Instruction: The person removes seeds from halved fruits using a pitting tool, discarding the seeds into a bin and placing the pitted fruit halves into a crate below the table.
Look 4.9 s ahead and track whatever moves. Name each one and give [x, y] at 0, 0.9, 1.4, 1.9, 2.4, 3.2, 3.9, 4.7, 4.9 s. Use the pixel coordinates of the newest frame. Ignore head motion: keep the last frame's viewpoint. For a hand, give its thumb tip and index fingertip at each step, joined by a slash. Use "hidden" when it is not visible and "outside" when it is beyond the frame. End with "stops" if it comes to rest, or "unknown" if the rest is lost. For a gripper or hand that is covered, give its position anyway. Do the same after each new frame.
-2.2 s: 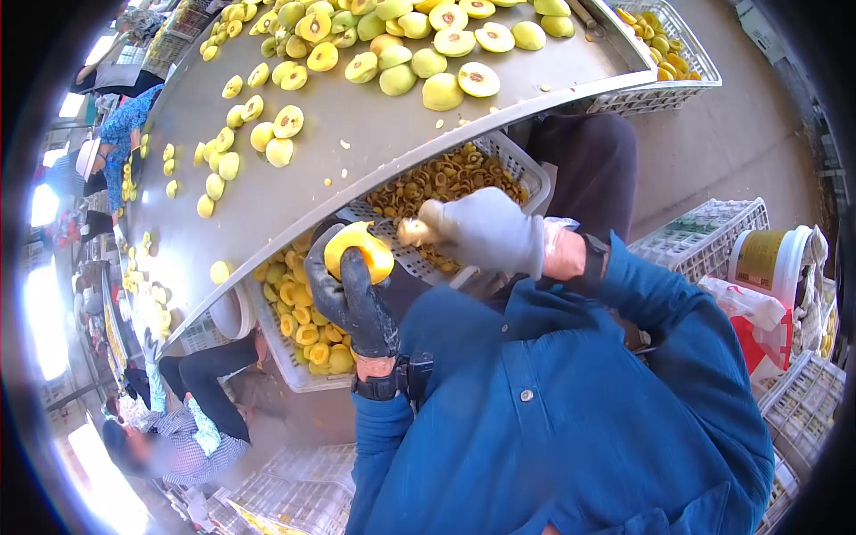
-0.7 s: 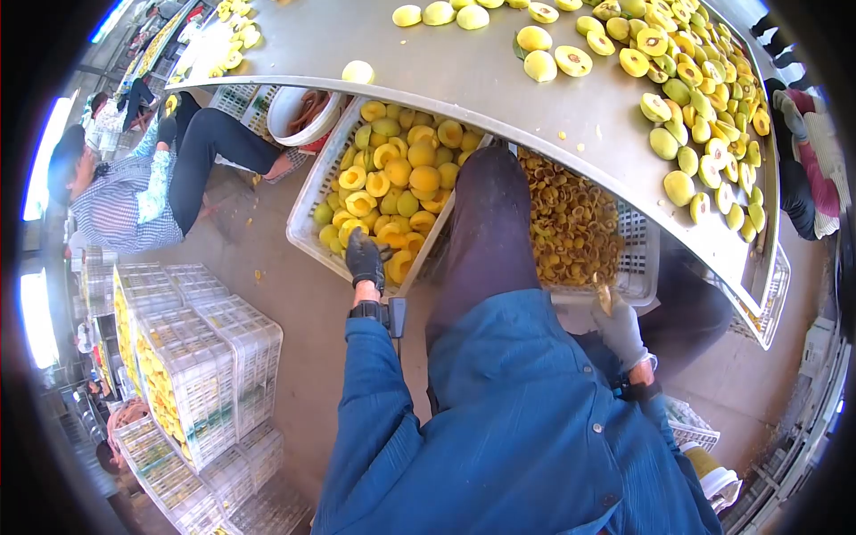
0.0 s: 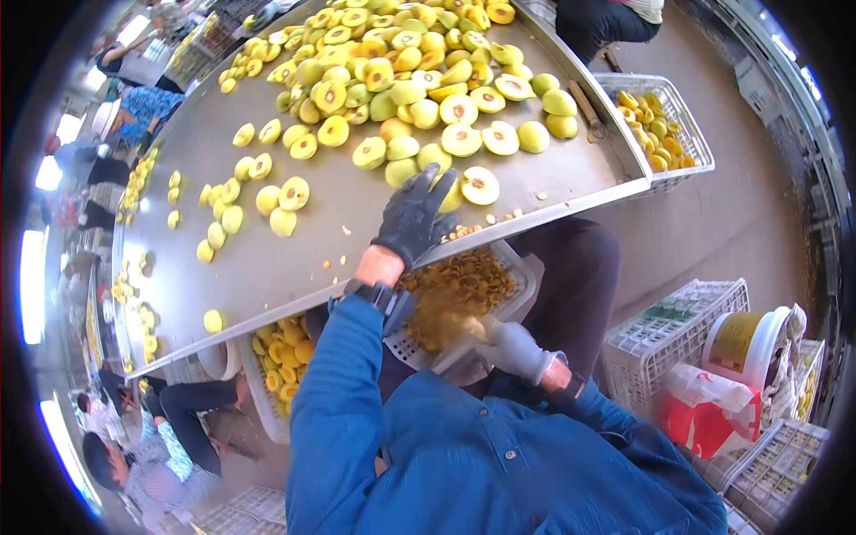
wooden-handled pitting tool: [471, 326] [415, 311] [410, 320] [412, 331] [410, 337] [411, 357] [400, 352] [457, 298] [459, 306]
yellow peach half: [448, 193] [380, 299] [380, 302] [379, 318] [369, 313] [381, 310] [381, 312] [341, 319] [301, 356]
left hand: [449, 215]/[452, 174] [336, 293]/[379, 266] [332, 315]/[366, 275] [341, 327]/[370, 290] [331, 315]/[363, 282] [315, 329]/[383, 289] [319, 313]/[378, 291] [289, 339]/[317, 308] [270, 381]/[277, 358]
right hand: [475, 341]/[479, 328] [424, 335]/[436, 319] [420, 346]/[432, 326] [425, 355]/[437, 338] [428, 365]/[439, 350] [413, 394]/[422, 401] [395, 377]/[398, 370] [463, 313]/[466, 298] [457, 320]/[459, 302]

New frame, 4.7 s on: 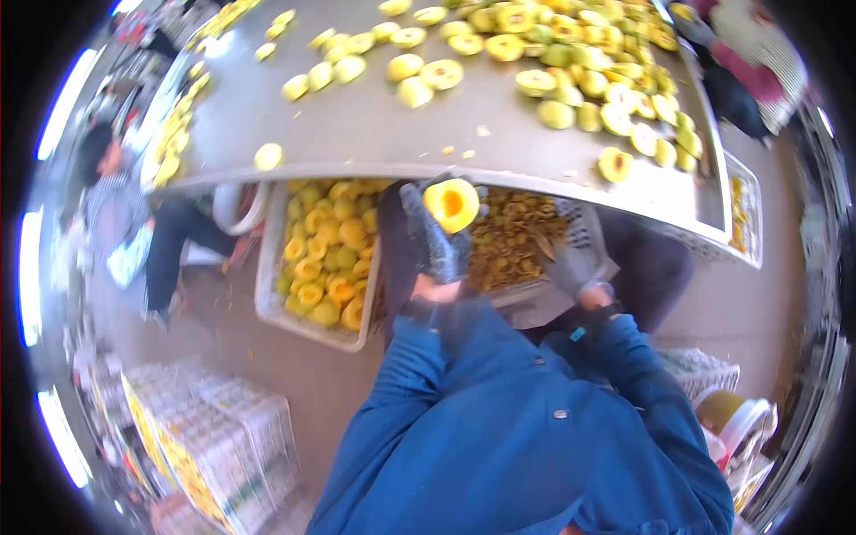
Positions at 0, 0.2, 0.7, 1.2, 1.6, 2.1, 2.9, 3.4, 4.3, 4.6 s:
wooden-handled pitting tool: [544, 246] [539, 255] [528, 271] [641, 251] [638, 210] [633, 206] [578, 239] [577, 266] [559, 251] [547, 258]
yellow peach half: [451, 205] [362, 229] hidden hidden hidden hidden hidden hidden hidden hidden
yellow peach half: [615, 165] [615, 165] [615, 165] [623, 168] [632, 196] [609, 199] [580, 206] [580, 225] [368, 210] hidden
left hand: [405, 192]/[449, 178] [332, 234]/[356, 212] [376, 182]/[358, 160] [626, 174]/[629, 153] [634, 181]/[635, 178] [601, 177]/[608, 162] [570, 180]/[577, 168] [567, 175]/[600, 202] [363, 199]/[358, 191] [439, 89]/[430, 61]
right hand: [545, 261]/[550, 250] [533, 265]/[538, 252] [520, 287]/[528, 281] [632, 254]/[637, 244] [621, 216]/[636, 201] [612, 213]/[603, 212] [562, 268]/[566, 262] [574, 300]/[563, 314] [558, 266]/[570, 260] [548, 270]/[559, 266]

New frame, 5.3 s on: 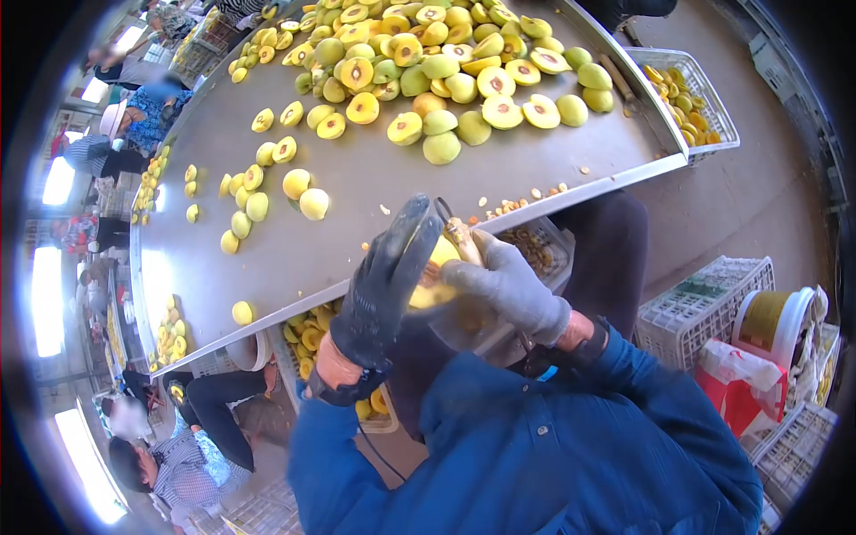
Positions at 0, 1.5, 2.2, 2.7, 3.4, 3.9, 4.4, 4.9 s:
wooden-handled pitting tool: [459, 237] [464, 361] [466, 380] [475, 282] [373, 340] [404, 308] [509, 298] [501, 299]
yellow peach half: [431, 272] [431, 322] [437, 336] [387, 281] [363, 324] [391, 336] [332, 382] hidden
left hand: [451, 289]/[427, 216] [370, 341]/[418, 272] [361, 348]/[437, 303] [344, 295]/[375, 257] [370, 350]/[347, 329] [402, 350]/[370, 332] [333, 380]/[318, 381] [318, 208]/[296, 198]
right hand: [445, 265]/[439, 254] [472, 402]/[476, 395] [487, 426]/[491, 432] [476, 298]/[480, 280] [388, 354]/[383, 333] [400, 342]/[403, 340] [508, 314]/[514, 302] [500, 312]/[508, 297]

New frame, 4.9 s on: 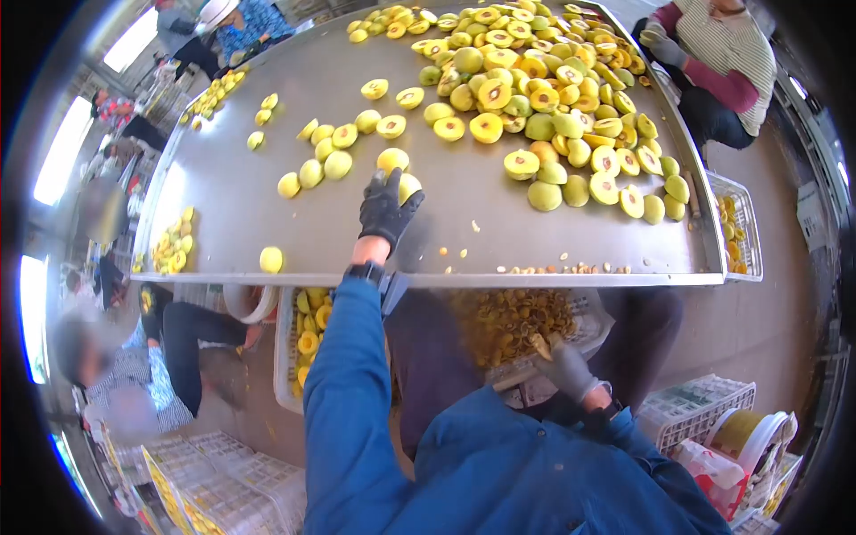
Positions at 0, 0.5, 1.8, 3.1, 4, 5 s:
wooden-handled pitting tool: [540, 346] [532, 314] [552, 364] [553, 346] [547, 319] [566, 360]
yellow peach half: [407, 189] [457, 266] [549, 335] hidden hidden hidden
yellow peach half: [393, 162] [393, 162] [393, 162] [393, 162] [493, 284] [549, 320]
left hand: [413, 196]/[395, 175] [434, 240]/[465, 229] [564, 330]/[573, 308] [341, 258]/[323, 243] [490, 308]/[481, 271] [561, 323]/[559, 284]
right hand: [536, 358]/[546, 347] [529, 334]/[540, 319] [556, 393]/[555, 375] [554, 363]/[564, 352] [544, 338]/[562, 329] [558, 391]/[547, 392]

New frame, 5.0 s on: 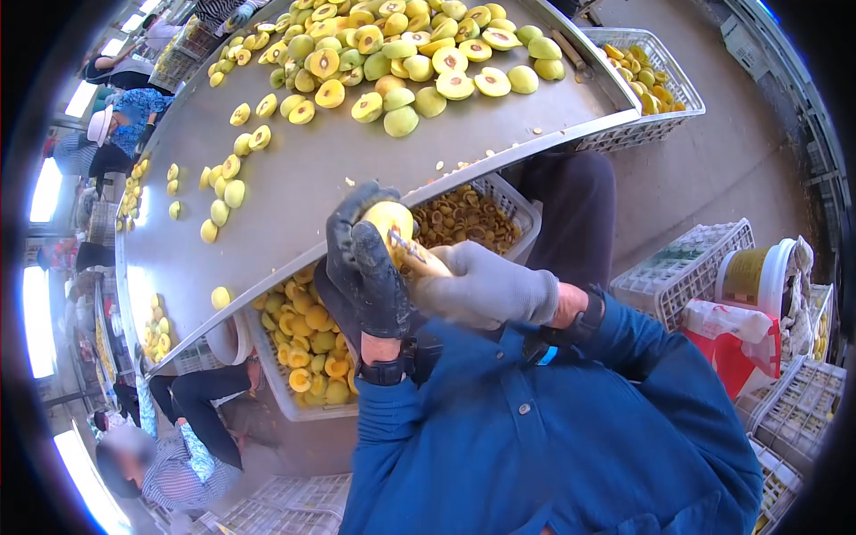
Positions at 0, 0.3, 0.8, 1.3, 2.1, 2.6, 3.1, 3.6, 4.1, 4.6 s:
wooden-handled pitting tool: [421, 259] [423, 278] [440, 252] [467, 254] [406, 165] [398, 241] [408, 255] [402, 292] [453, 245] [474, 247]
yellow peach half: [388, 229] [398, 247] [344, 238] hidden hidden hidden hidden hidden hidden hidden
yellow peach half: [302, 112] [302, 112] [302, 112] [302, 112] [353, 184] [357, 231] [377, 239] [374, 256] [312, 276] hidden
left hand: [348, 224]/[367, 190] [338, 232]/[403, 220] [300, 245]/[333, 207] [260, 235]/[245, 225] [352, 178]/[348, 166] [314, 232]/[345, 194] [343, 236]/[361, 206] [317, 257]/[367, 215] [282, 275]/[296, 248] [360, 119]/[335, 106]
right hand: [421, 294]/[424, 300] [422, 308]/[419, 296] [453, 266]/[462, 254] [474, 267]/[484, 257] [390, 186]/[400, 160] [406, 265]/[423, 250] [425, 284]/[437, 259] [419, 335]/[420, 353] [462, 256]/[469, 243] [479, 259]/[487, 249]

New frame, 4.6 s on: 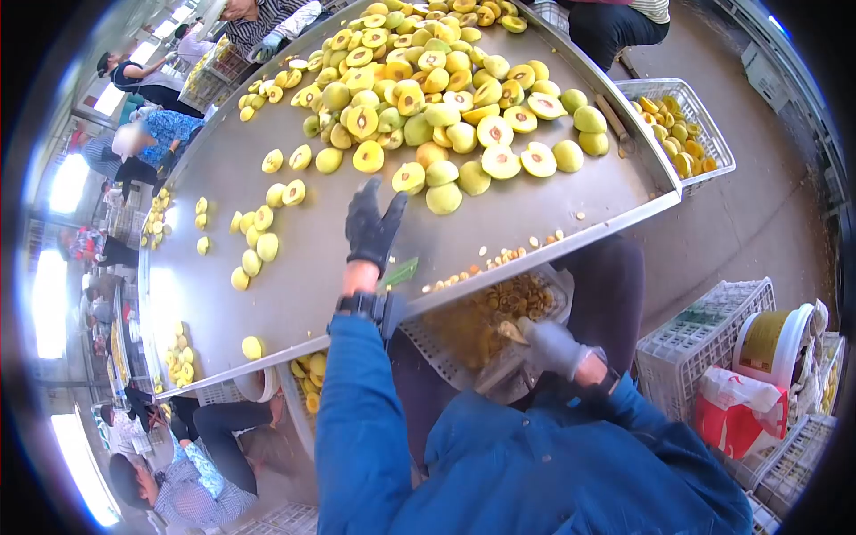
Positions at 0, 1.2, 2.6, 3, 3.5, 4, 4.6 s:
wooden-handled pitting tool: [511, 332] [460, 312] [448, 352] [445, 348] [449, 358] [445, 361] [445, 368]
yellow peach half: [368, 156] [420, 360] [431, 354] [432, 351] [426, 355] [424, 362] [431, 376]
left hand: [404, 198]/[376, 179] [419, 355]/[396, 315] [393, 345]/[417, 321] [397, 336]/[423, 320] [382, 338]/[418, 316] [377, 353]/[413, 320] [384, 398]/[406, 327]
right hand: [515, 345]/[523, 334] [450, 339]/[475, 318] [472, 363]/[480, 352] [477, 359]/[475, 346] [474, 377]/[475, 360] [467, 385]/[467, 369] [463, 398]/[467, 382]

